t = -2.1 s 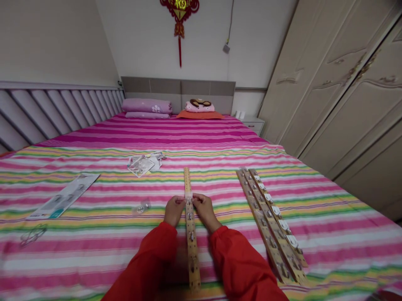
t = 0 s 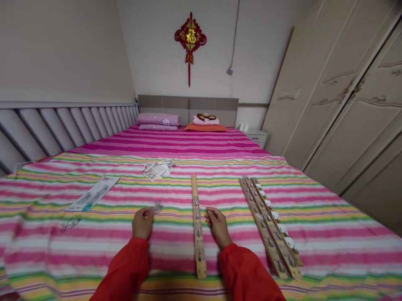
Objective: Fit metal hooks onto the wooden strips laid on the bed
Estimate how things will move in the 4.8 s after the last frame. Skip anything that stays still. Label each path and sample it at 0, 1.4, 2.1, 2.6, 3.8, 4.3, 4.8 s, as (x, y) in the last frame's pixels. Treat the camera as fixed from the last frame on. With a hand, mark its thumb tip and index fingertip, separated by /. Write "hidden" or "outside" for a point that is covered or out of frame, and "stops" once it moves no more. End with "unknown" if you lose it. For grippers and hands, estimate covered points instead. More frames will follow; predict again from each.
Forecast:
metal hook with clear adhesive pad: (148, 212) (196, 211) (194, 206) (196, 192) stops
left hand: (153, 210)/(152, 210) (190, 225)/(194, 217) (192, 202)/(189, 204) (196, 191)/(193, 190) (193, 189)/(192, 189) (193, 191)/(196, 188) (194, 192)/(196, 189)
right hand: (208, 210)/(206, 209) (200, 210)/(199, 216) (201, 205)/(200, 206) (199, 193)/(201, 195) (198, 191)/(199, 193) (198, 193)/(193, 189) (197, 193)/(192, 190)

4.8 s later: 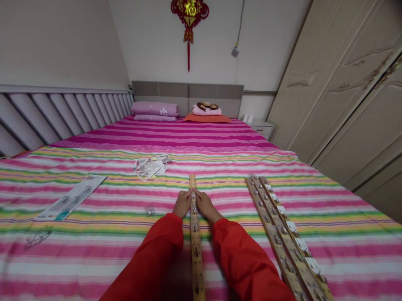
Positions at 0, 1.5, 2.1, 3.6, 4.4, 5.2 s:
metal hook with clear adhesive pad: (150, 212) (150, 212) (150, 212) (147, 211) (176, 192) (192, 179)
left hand: (192, 194)/(195, 190) (189, 193)/(192, 187) (195, 193)/(196, 189) (150, 208)/(144, 209) (177, 187)/(174, 187) (190, 177)/(189, 175)
right hand: (195, 195)/(190, 191) (197, 193)/(194, 187) (192, 194)/(191, 188) (202, 194)/(204, 190) (192, 187)/(193, 192) (195, 179)/(196, 178)

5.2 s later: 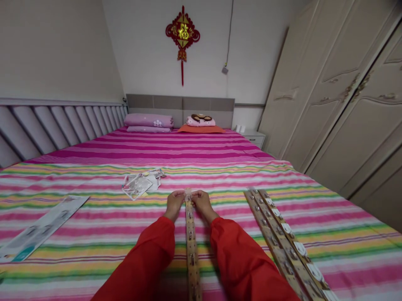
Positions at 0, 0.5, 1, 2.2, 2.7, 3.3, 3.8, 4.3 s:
wooden strip with metal hooks: (192, 247) (192, 247) (192, 247) (192, 247) (192, 247) (192, 247) (191, 246) (228, 243)
left hand: (186, 194)/(185, 192) (186, 195)/(186, 193) (187, 197)/(188, 194) (190, 202)/(191, 194) (185, 209)/(185, 203) (179, 234)/(180, 225) (174, 251)/(174, 238) (174, 250)/(174, 238)

